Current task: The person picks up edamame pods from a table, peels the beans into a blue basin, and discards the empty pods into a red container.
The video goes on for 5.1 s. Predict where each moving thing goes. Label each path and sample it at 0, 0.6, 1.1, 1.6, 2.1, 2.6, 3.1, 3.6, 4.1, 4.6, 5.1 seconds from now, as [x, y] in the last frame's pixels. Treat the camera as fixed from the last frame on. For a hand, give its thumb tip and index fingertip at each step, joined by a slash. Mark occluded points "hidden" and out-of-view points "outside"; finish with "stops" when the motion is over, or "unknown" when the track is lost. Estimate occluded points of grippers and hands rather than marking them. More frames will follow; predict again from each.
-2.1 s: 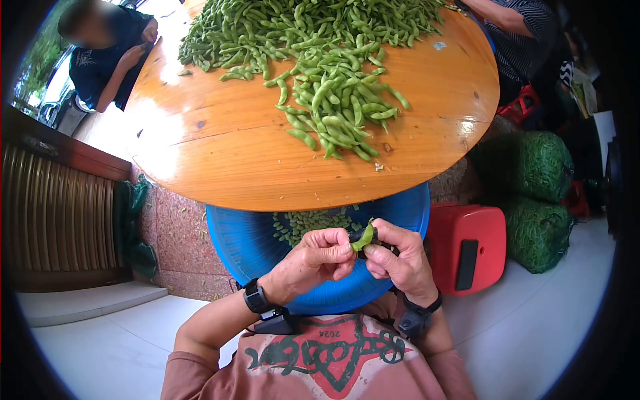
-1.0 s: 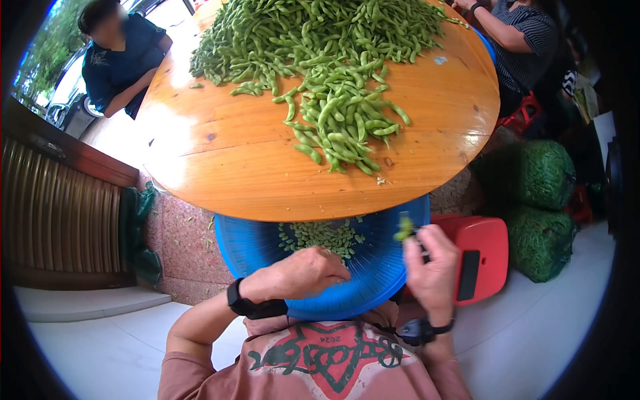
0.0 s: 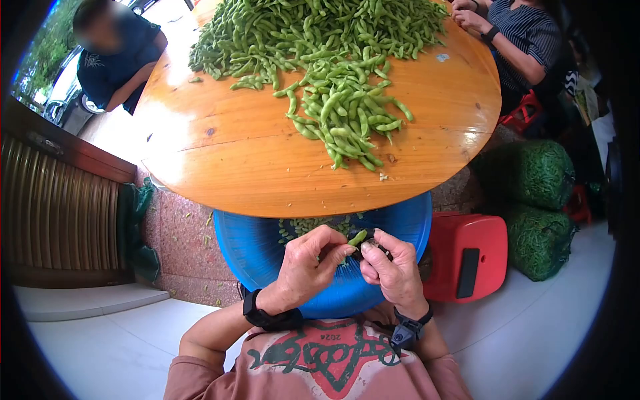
black pod shelling tool: [371, 245] [371, 252] [358, 236] [377, 238] [439, 236] [366, 241] [367, 246] [374, 248] [379, 244] [383, 242] [462, 241]
green edamame pod: hidden hidden hidden hidden [333, 157] [350, 229] [360, 252] [357, 246] [356, 243] [363, 239] hidden
left hand: [349, 243]/[342, 244] [360, 251]/[354, 242] [346, 236]/[361, 222] [357, 253]/[364, 252] [332, 165]/[330, 154] [342, 242]/[338, 240] [347, 253]/[348, 240] [355, 249]/[356, 243] [345, 237]/[357, 236] [352, 239]/[361, 241] [336, 198]/[331, 191]
right hand: [364, 244]/[365, 256] [363, 257]/[362, 251] [357, 246]/[357, 241] [375, 241]/[378, 238] [437, 240]/[436, 230] [359, 237]/[353, 244] [369, 249]/[365, 255] [367, 254]/[369, 248] [364, 254]/[373, 241] [369, 248]/[374, 242] [453, 243]/[458, 234]

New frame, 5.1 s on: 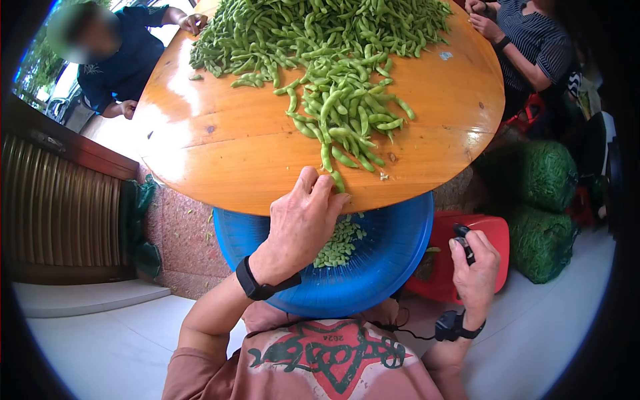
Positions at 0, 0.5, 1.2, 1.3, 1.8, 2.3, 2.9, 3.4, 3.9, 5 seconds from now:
black pod shelling tool: [463, 243] [371, 241] [364, 253] [364, 251] [368, 247] [357, 230] [369, 238] [350, 242] [474, 240] [369, 244]
green edamame pod: [338, 182] [357, 234] [358, 260] [358, 255] [350, 248] [344, 229] [352, 240] [336, 237] [441, 243] hidden
green edamame pod: [326, 157] [326, 157] [326, 157] [326, 157] [326, 157] [326, 157] [326, 157] [326, 157] [326, 157] [354, 236]
left hand: [335, 197]/[330, 190] [347, 246]/[342, 244] [345, 263]/[349, 254] [349, 258]/[351, 244] [349, 248]/[353, 237] [346, 231]/[354, 224] [339, 231]/[345, 240] [338, 238]/[345, 231] [336, 208]/[328, 196] [344, 243]/[340, 243]
right hand: [453, 245]/[459, 236] [366, 244]/[364, 251] [369, 256]/[362, 257] [367, 259]/[359, 261] [363, 251]/[362, 247] [355, 244]/[355, 238] [366, 241]/[367, 248] [348, 250]/[349, 245] [471, 246]/[474, 225] [361, 247]/[361, 252]

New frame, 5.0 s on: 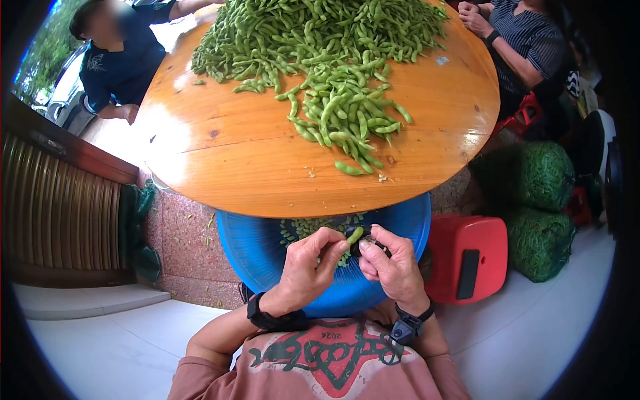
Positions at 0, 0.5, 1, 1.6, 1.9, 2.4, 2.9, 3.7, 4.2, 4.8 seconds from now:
black pod shelling tool: [369, 243] [367, 249] [357, 236] [375, 233] [380, 240] [369, 240] [370, 235] [365, 243] [375, 236] [425, 235]
green edamame pod: [354, 236] [351, 246] [349, 237] [347, 239] [354, 244] [346, 249] [347, 241] [336, 249] [351, 243] hidden
left hand: [345, 242]/[341, 243] [353, 251]/[344, 240] [342, 241]/[358, 225] [348, 238]/[356, 230] [353, 244]/[357, 240] [345, 251]/[352, 250] [341, 242]/[350, 240] [344, 240]/[344, 244] [349, 253]/[354, 250] [346, 181]/[345, 170]
right hand: [361, 247]/[362, 251] [360, 254]/[358, 251] [358, 246]/[356, 238] [367, 240]/[369, 235] [371, 247]/[373, 243] [356, 252]/[355, 241] [356, 247]/[358, 239] [355, 255]/[358, 246] [368, 247]/[373, 239] [424, 240]/[426, 244]

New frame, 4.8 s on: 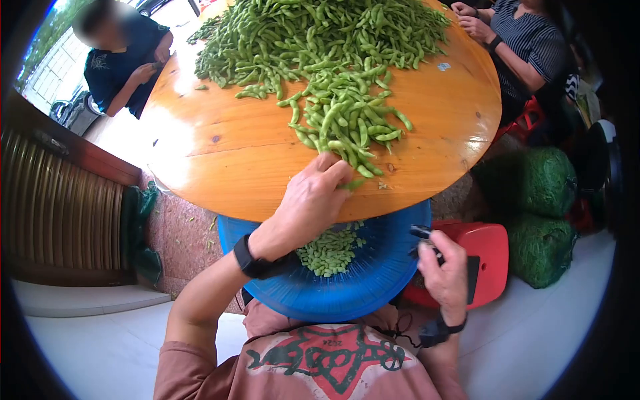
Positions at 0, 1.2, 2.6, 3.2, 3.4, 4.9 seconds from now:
black pod shelling tool: [424, 242] [369, 256] [446, 248] [378, 245] [369, 254] [359, 251]
green edamame pod: [351, 184] [351, 258] [433, 244] hidden hidden hidden
green edamame pod: hidden [334, 180] [334, 180] [363, 244] [356, 251] [347, 252]
left hand: [345, 189]/[345, 177] [356, 269]/[346, 269] [340, 263]/[346, 258] [351, 250]/[349, 243] [349, 259]/[346, 256] [344, 257]/[355, 253]
right hand: [423, 247]/[425, 251] [364, 260]/[361, 263] [444, 251]/[443, 249] [377, 252]/[375, 258] [363, 260]/[362, 264] [359, 257]/[360, 253]

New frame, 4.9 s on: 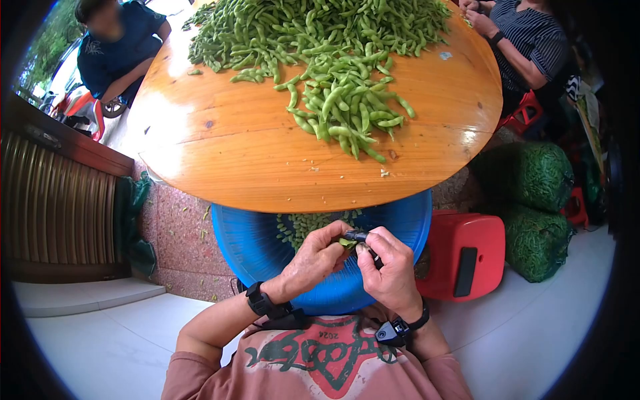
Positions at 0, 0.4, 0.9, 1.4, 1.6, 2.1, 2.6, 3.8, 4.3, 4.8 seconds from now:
black pod shelling tool: [361, 241] [475, 240] [409, 243] [367, 239] [367, 239] [361, 247] [346, 232] [411, 244] [447, 237] [370, 241]
green edamame pod: hidden hidden [321, 142] [353, 227] [353, 234] [348, 240] [340, 231] [398, 244] hidden hidden
green edamame pod: hidden hidden [341, 162] [341, 162] [341, 162] [341, 162] [341, 162] [341, 162] [346, 165] [357, 233]
left hand: [344, 247]/[356, 243] [340, 192]/[347, 184] [315, 149]/[315, 137] [347, 239]/[344, 241] [347, 246]/[343, 248] [355, 247]/[346, 243] [335, 235]/[354, 224] [341, 252]/[344, 249] [340, 164]/[331, 161] [353, 242]/[346, 240]
right hand: [361, 247]/[362, 243] [474, 245]/[475, 236] [409, 248]/[413, 248] [360, 238]/[356, 243] [361, 242]/[358, 251] [357, 253]/[356, 249] [347, 244]/[346, 237] [398, 254]/[409, 244] [446, 236]/[445, 231] [364, 245]/[361, 248]

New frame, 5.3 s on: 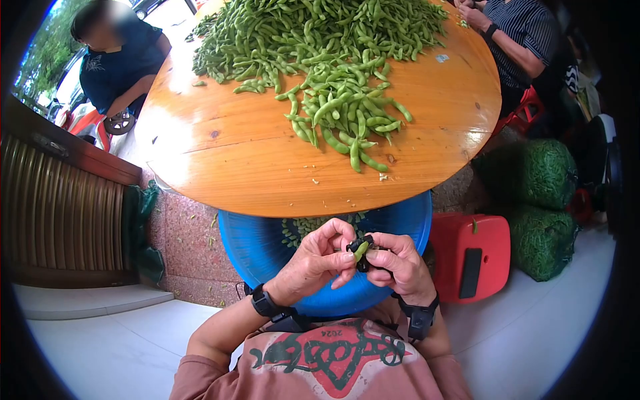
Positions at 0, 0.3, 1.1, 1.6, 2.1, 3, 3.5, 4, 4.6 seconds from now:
black pod shelling tool: [364, 250] [370, 259] [363, 243] [358, 235] [463, 240] [374, 240] [376, 247] [369, 243] [377, 239]
green edamame pod: [360, 251] [359, 254] [354, 239] [347, 234] hidden hidden hidden hidden hidden
green edamame pod: [355, 156] [355, 156] [355, 156] [355, 156] [354, 150] [359, 242] [360, 251] [353, 248] [362, 244]
left hand: [350, 256]/[349, 243] [355, 248]/[353, 245] [349, 239]/[361, 233] [350, 240]/[364, 230] [366, 189]/[357, 171] [349, 252]/[352, 250] [363, 269]/[352, 262] [350, 243]/[353, 264] [348, 254]/[357, 249]
right hand: [369, 254]/[363, 255] [364, 260]/[366, 261] [361, 248]/[362, 245] [359, 246]/[359, 239] [459, 247]/[461, 233] [371, 246]/[370, 249] [372, 252]/[370, 251] [366, 252]/[366, 250] [374, 246]/[376, 251]

